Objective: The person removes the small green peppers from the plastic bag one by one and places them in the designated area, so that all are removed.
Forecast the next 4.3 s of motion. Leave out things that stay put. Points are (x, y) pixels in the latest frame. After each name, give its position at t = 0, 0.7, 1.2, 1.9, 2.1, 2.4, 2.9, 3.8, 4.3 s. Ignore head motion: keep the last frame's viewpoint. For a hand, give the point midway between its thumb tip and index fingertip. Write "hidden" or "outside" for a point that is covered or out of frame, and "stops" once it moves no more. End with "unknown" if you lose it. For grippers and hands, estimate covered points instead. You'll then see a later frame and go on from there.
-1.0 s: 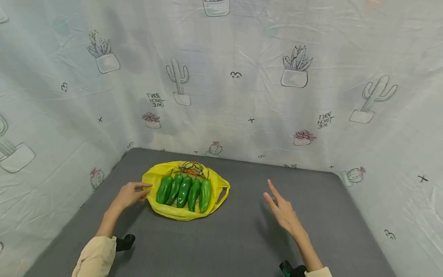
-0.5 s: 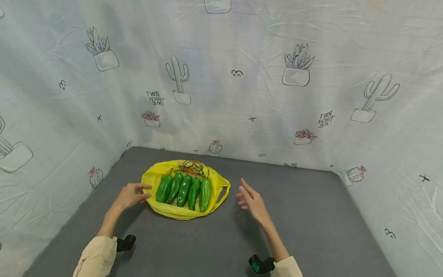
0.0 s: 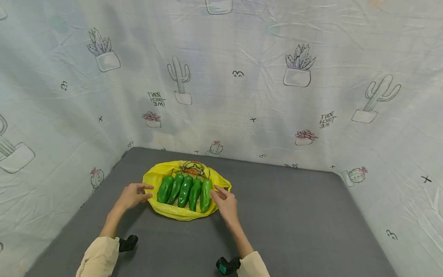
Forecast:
light green pepper: (206, 195) (206, 195) (206, 194) (206, 196) (206, 195) (204, 191) (219, 180) (245, 173) (245, 171)
right hand: (210, 189) (201, 199) (202, 201) (204, 207) (203, 205) (202, 200) (216, 189) (243, 181) (244, 179)

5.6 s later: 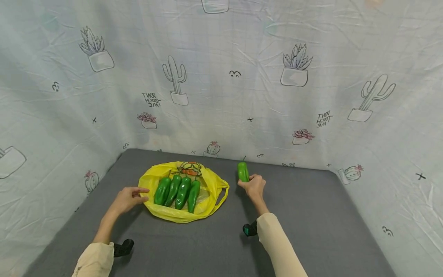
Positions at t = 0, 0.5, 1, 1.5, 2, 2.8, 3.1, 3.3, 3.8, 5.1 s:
right hand: (242, 180) (242, 188) (240, 188) (239, 189) (244, 179) (245, 176) (243, 177) (242, 178) (236, 181) (203, 187)

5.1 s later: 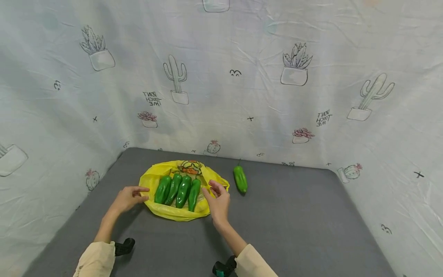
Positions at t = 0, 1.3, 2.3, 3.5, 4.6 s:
right hand: (203, 186) (190, 192) (191, 194) (190, 202) (190, 200)

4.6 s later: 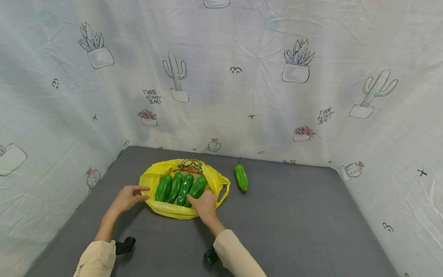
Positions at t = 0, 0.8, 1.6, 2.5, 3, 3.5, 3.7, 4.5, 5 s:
slender green pepper: (197, 190) (197, 188) (197, 188) (197, 190) (211, 184) (231, 178) (237, 178) (262, 174) (263, 174)
right hand: (190, 199) (193, 196) (192, 200) (194, 201) (209, 194) (228, 188) (234, 188) (259, 184) (260, 183)

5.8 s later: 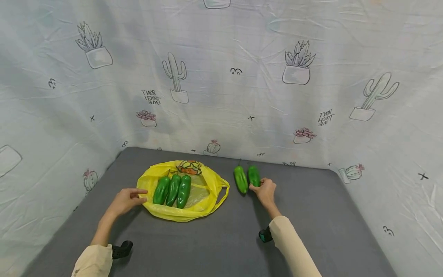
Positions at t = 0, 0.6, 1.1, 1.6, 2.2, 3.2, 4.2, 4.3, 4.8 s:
right hand: (253, 186) (252, 187) (253, 188) (260, 182) (246, 178) (201, 187) (180, 193) stops

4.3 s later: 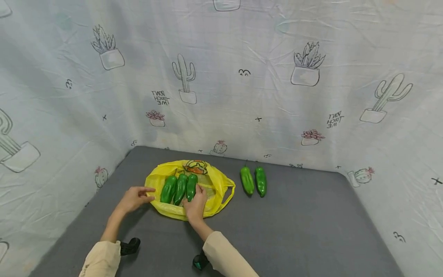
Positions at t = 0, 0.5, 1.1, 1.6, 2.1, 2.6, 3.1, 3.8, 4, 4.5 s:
dark green pepper: (192, 187) (194, 187) (196, 185) (194, 190) (202, 188) (228, 180) (261, 174) (288, 176) (284, 176) (276, 179)
right hand: (189, 192) (189, 193) (194, 190) (192, 195) (200, 194) (227, 187) (261, 180) (287, 181) (284, 182) (276, 185)

